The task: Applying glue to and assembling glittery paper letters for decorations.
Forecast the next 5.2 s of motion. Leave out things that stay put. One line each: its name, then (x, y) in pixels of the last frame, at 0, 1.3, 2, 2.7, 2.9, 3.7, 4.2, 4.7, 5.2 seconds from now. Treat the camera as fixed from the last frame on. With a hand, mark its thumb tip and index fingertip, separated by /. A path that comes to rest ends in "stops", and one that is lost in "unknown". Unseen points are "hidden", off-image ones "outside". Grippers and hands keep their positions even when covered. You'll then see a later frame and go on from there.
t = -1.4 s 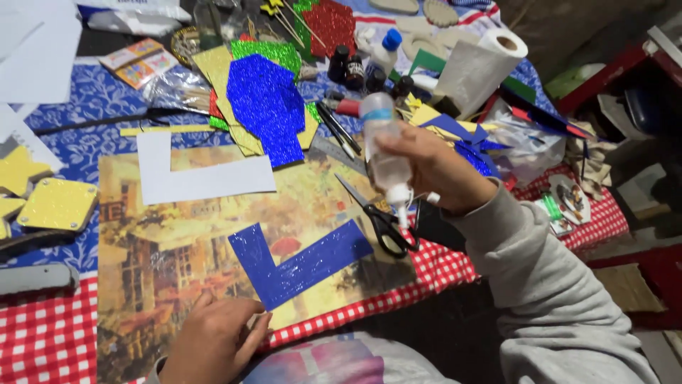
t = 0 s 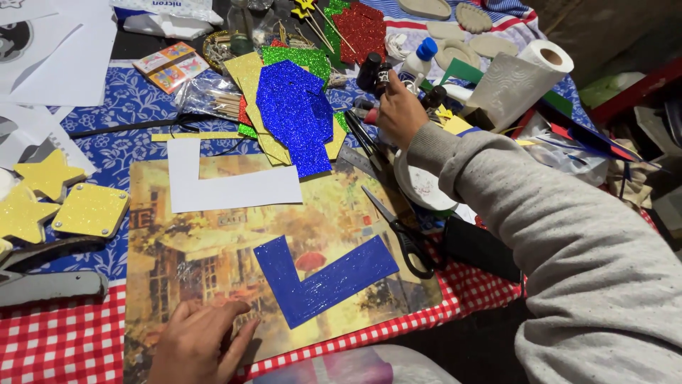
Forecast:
white paper letter L: (215, 192) (215, 192) (215, 192) (246, 269) (287, 313) (304, 305) (303, 304) (306, 308) (308, 309)
left hand: (252, 326)/(244, 306) (257, 335)/(246, 319) (251, 338)/(241, 326) (177, 283)/(158, 237) (228, 298)/(220, 249) (263, 288)/(235, 254) (258, 288)/(240, 266) (258, 317)/(240, 267) (271, 327)/(244, 283)
right hand: (387, 118)/(399, 110) (394, 106)/(409, 111) (277, 204)/(253, 186) (348, 270)/(312, 235) (381, 311)/(350, 275) (387, 298)/(349, 262) (385, 298)/(346, 263) (386, 299)/(347, 275) (386, 297)/(348, 279)

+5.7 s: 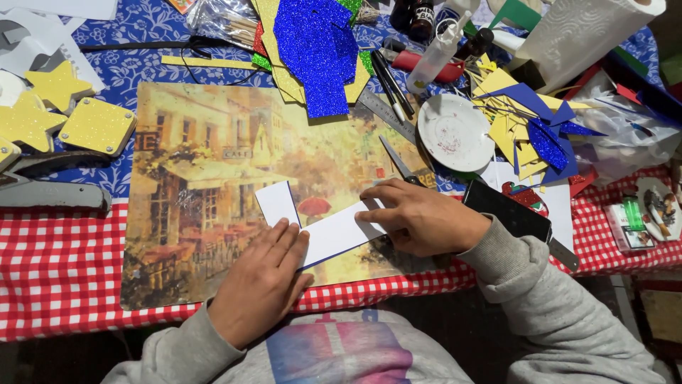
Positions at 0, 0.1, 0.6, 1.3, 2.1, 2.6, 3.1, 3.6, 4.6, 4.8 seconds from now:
white paper letter L: (320, 239) (320, 239) (323, 239) (346, 219) (318, 238) (309, 313) hidden hidden hidden hidden
blue glitter letter L: (322, 260) (322, 260) hidden hidden hidden hidden (308, 321) (286, 261) (266, 156) (257, 110)
left hand: (309, 278)/(303, 233) (305, 272)/(303, 235) (297, 269)/(306, 233) (344, 302)/(345, 233) (287, 239)/(277, 238) (255, 362)/(260, 340) (298, 312)/(298, 221) (286, 251)/(294, 244) (275, 198)/(290, 184) (271, 162)/(280, 155)
right hand: (395, 241)/(358, 218) (395, 242)/(358, 219) (396, 241)/(359, 218) (400, 230)/(405, 197) (407, 229)/(416, 191) (365, 303)/(341, 276) (375, 263)/(370, 246) (348, 188)/(330, 144) (310, 66)/(301, 52) (306, 23)/(300, 10)

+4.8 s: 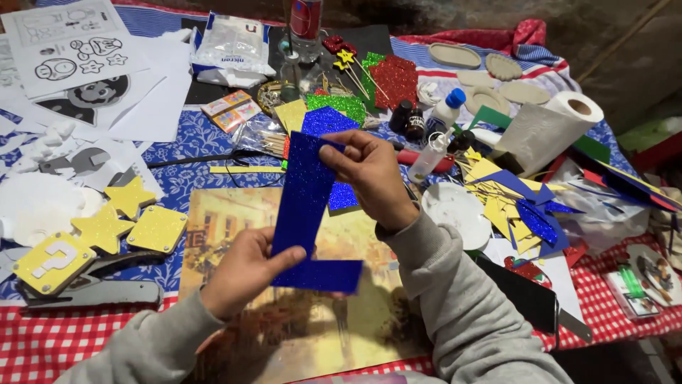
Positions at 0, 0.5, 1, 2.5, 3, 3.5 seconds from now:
blue glitter letter L: (298, 219) (258, 168) (260, 179) (240, 176) (249, 186) (254, 195)
stack of red and green glitter letters: (391, 80) (391, 80) (391, 80) (391, 80) (391, 80) (370, 73)
left hand: (301, 254)/(308, 247) (278, 205)/(281, 197) (286, 226)/(282, 215) (243, 184)/(267, 167) (272, 202)/(283, 193) (271, 199)/(280, 198)
right hand: (328, 151)/(322, 141) (325, 205)/(321, 195) (325, 205)/(321, 201) (280, 291)/(263, 238) (313, 217)/(323, 193) (378, 50)/(387, 48)

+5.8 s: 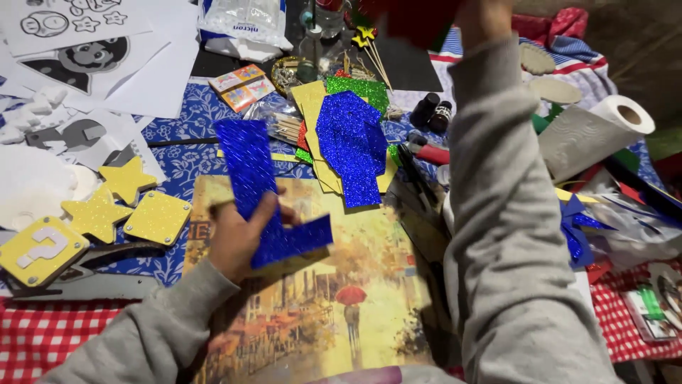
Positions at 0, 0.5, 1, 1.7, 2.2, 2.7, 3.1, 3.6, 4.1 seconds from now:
clear plastic glue bottle: (498, 188) (498, 188) (461, 179) (435, 92) (419, 81) stops
blue glitter letter L: (256, 192) (216, 168) (240, 189) (245, 185) (243, 188) (248, 212) (242, 204) (309, 272) (195, 213)
stack of red and green glitter letters: hidden (319, 192) (312, 219) (309, 209) (298, 201) (295, 214) (313, 201) (325, 270) (253, 218)
left hand: (268, 195)/(282, 193) (236, 176)/(248, 175) (266, 208)/(266, 196) (265, 203)/(265, 197) (264, 205)/(267, 200) (273, 226)/(243, 173) (279, 227)/(232, 165) (307, 272)/(287, 207) (226, 228)/(210, 203)

